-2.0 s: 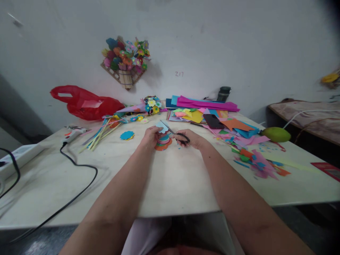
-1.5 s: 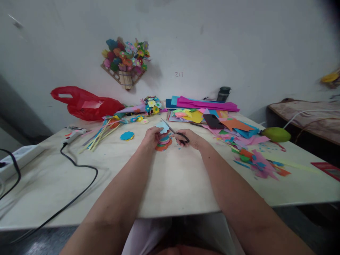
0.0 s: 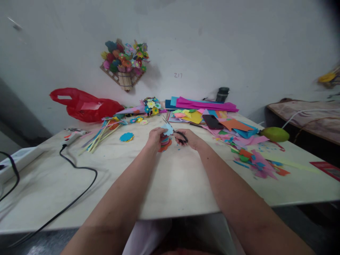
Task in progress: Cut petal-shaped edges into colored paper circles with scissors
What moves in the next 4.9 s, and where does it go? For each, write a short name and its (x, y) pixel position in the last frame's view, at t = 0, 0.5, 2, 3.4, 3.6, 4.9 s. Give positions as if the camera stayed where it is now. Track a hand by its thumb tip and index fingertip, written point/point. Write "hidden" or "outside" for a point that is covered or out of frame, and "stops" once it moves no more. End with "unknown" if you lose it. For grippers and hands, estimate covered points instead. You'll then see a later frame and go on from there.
left hand: (167, 130)/(162, 130) (170, 129)/(165, 131) (169, 132)/(164, 134) (175, 132)/(167, 136) (177, 133)/(167, 137) (175, 132)/(171, 139)
right hand: (171, 134)/(174, 138) (171, 133)/(174, 136) (177, 135)/(180, 133) unknown

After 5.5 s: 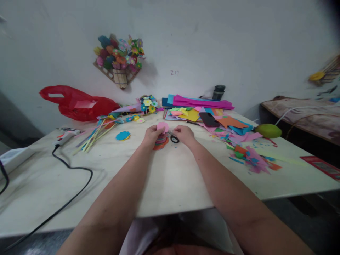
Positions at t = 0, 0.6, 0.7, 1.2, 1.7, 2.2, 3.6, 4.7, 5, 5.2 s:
left hand: (168, 128)/(164, 129) (166, 126)/(162, 127) (166, 126)/(162, 126) (166, 126)/(163, 127) (165, 126)/(162, 126) (164, 126)/(161, 125) stops
right hand: (173, 132)/(172, 133) (179, 138)/(176, 134) (179, 138)/(176, 134) (179, 135)/(177, 129) (170, 131)/(171, 135) (169, 134)/(171, 138) stops

